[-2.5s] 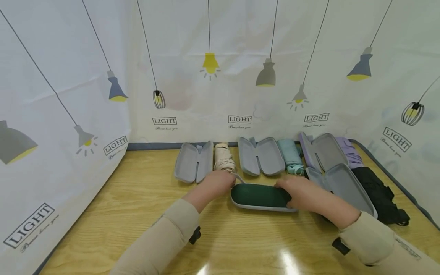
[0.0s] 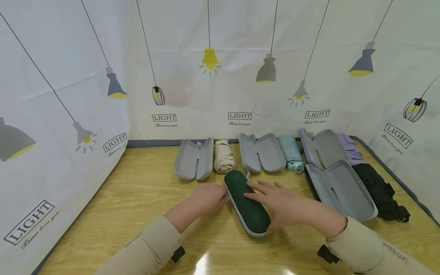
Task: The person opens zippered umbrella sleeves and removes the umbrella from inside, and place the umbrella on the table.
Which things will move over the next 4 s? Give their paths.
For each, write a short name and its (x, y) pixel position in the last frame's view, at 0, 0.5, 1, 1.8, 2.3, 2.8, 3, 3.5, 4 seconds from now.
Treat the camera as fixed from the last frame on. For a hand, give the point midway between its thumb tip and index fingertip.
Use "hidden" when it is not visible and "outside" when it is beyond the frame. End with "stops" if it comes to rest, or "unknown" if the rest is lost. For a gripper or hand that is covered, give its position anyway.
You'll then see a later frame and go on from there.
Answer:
dark green zippered umbrella case: (247, 203) (243, 203) (238, 201) (237, 200) (236, 200) (235, 199) stops
left hand: (224, 195) (221, 197) (219, 207) (217, 221) (221, 226) (220, 224) (217, 222) (220, 186) (232, 173)
right hand: (252, 209) (246, 212) (238, 209) unknown

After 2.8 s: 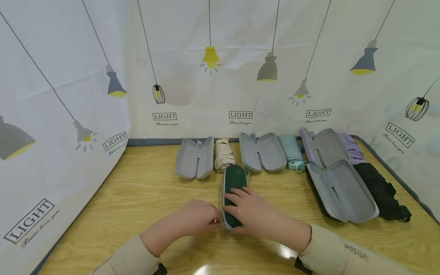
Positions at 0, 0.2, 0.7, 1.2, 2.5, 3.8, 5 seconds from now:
left hand: (220, 223) (218, 221) (220, 185) (233, 172) (234, 172) (233, 172) (235, 175)
right hand: (227, 216) (224, 221) (224, 225) (222, 226) (216, 237) (244, 225) (249, 190)

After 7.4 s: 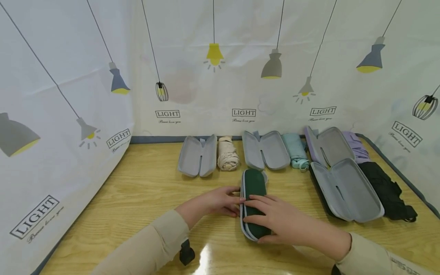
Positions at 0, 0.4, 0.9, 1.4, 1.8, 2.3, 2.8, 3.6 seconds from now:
dark green zippered umbrella case: (255, 205) (256, 204) (261, 204) (267, 206) (268, 206) (264, 202) (261, 201) (248, 202)
dark teal folded umbrella: hidden (251, 205) (251, 205) (256, 204) (257, 204) (255, 204) (253, 203) (267, 186)
left hand: (244, 191) (242, 191) (244, 200) (244, 203) (245, 201) (243, 201) (242, 202) (228, 200)
right hand: (250, 227) (255, 224) (260, 211) (255, 199) (251, 198) (250, 200) (249, 199) (266, 184)

